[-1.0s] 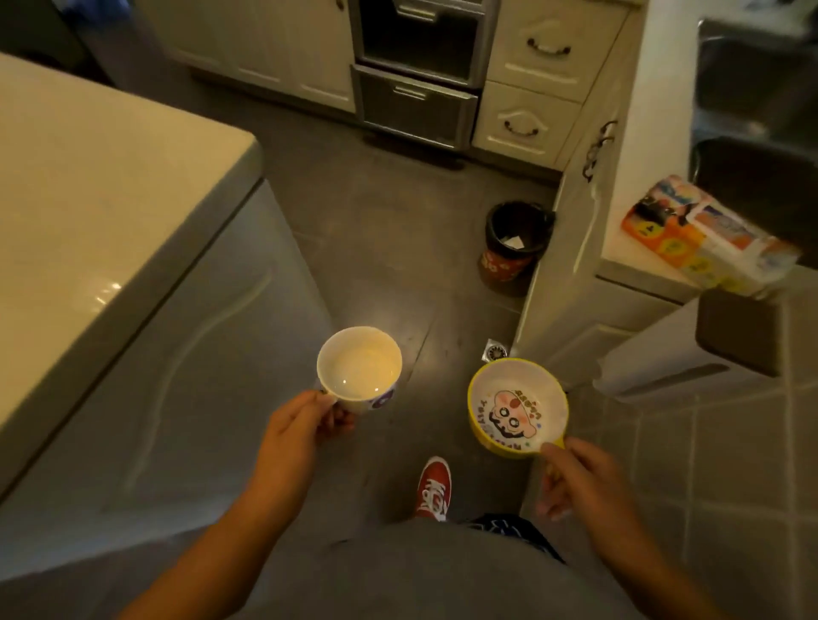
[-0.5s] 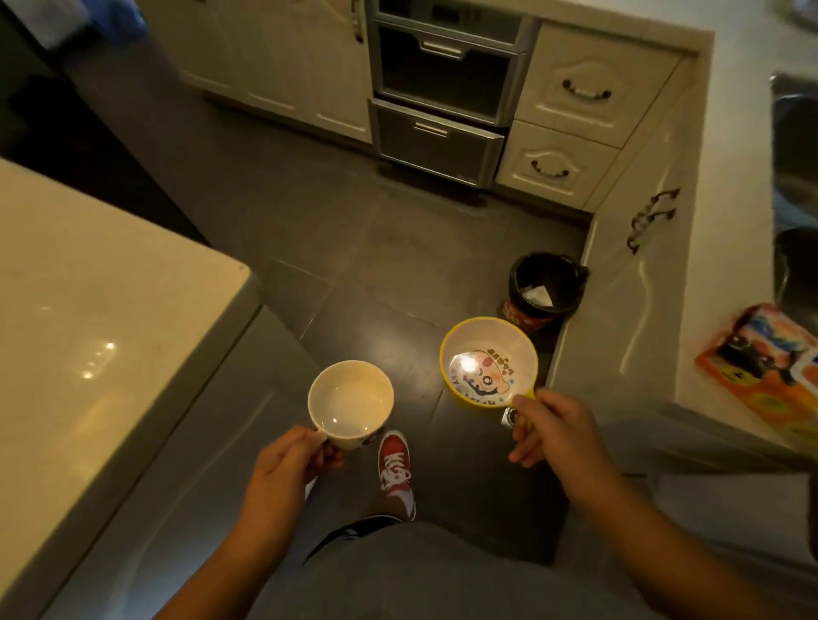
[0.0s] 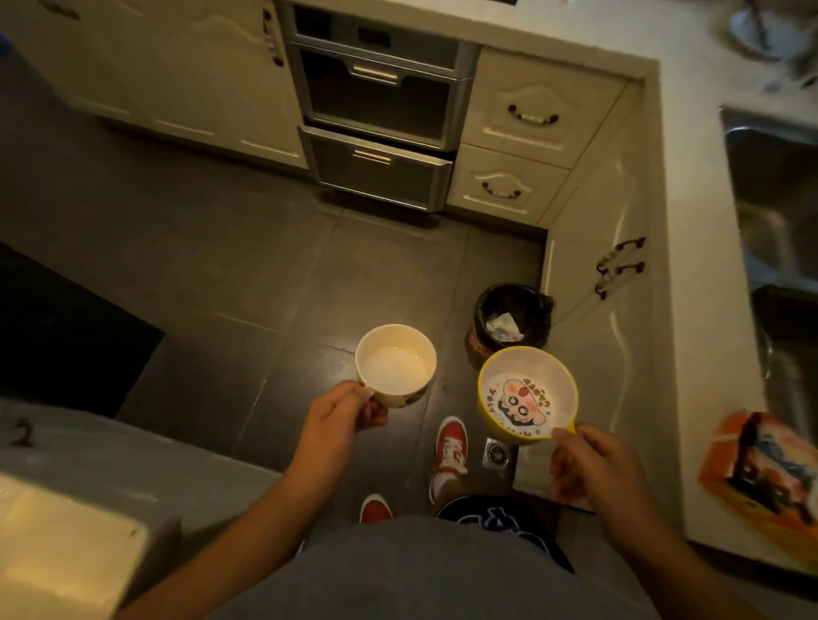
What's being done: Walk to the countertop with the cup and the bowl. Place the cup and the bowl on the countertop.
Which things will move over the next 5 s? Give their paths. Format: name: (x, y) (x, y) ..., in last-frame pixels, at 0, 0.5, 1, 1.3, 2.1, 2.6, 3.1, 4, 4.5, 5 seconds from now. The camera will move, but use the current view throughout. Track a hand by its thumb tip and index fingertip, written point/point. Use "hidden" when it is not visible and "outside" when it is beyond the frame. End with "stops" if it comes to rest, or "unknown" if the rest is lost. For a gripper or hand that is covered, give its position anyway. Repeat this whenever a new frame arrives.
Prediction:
white cup with handle: (395, 366) (356, 224) (187, 187) (145, 110) (44, 28) outside outside outside outside outside
yellow cartoon bowl with handle: (527, 395) (458, 220) (270, 129) (266, 91) outside outside outside outside outside outside
left hand: (361, 390)/(374, 416) (329, 255)/(347, 259) (177, 226)/(194, 217) (133, 145)/(146, 130) (36, 49)/(62, 49) outside outside outside outside outside
right hand: (553, 431)/(552, 458) (483, 240)/(493, 260) (298, 135)/(314, 150) (290, 95)/(303, 108) outside outside outside outside outside outside

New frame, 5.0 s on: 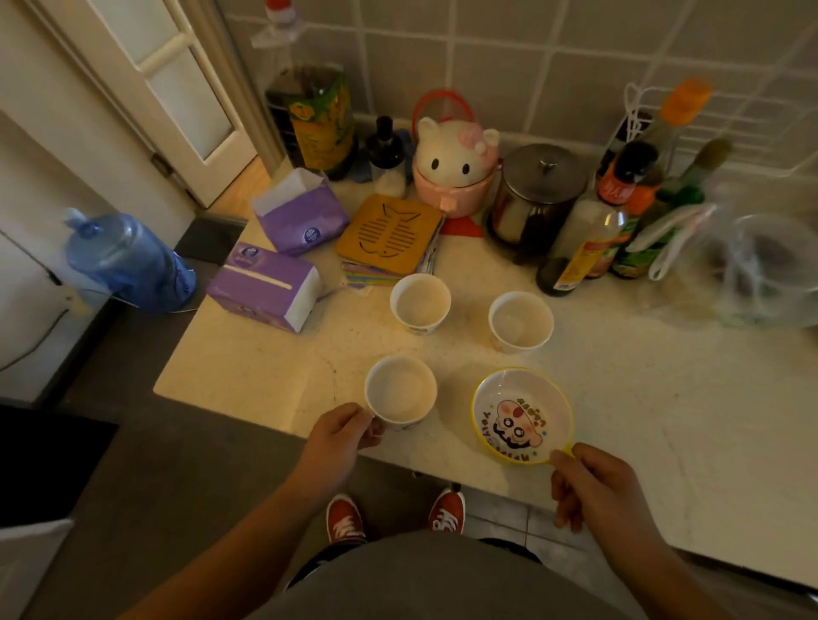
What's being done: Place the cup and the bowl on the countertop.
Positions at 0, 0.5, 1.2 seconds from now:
white cup with handle: (400, 391) (395, 371) (395, 373)
yellow cartoon bowl with handle: (521, 415) (514, 395) (507, 408)
left hand: (368, 411)/(381, 428) (362, 387)/(365, 396) (375, 421)/(358, 363)
right hand: (552, 452)/(557, 488) (539, 431)/(537, 463) (527, 450)/(513, 474)

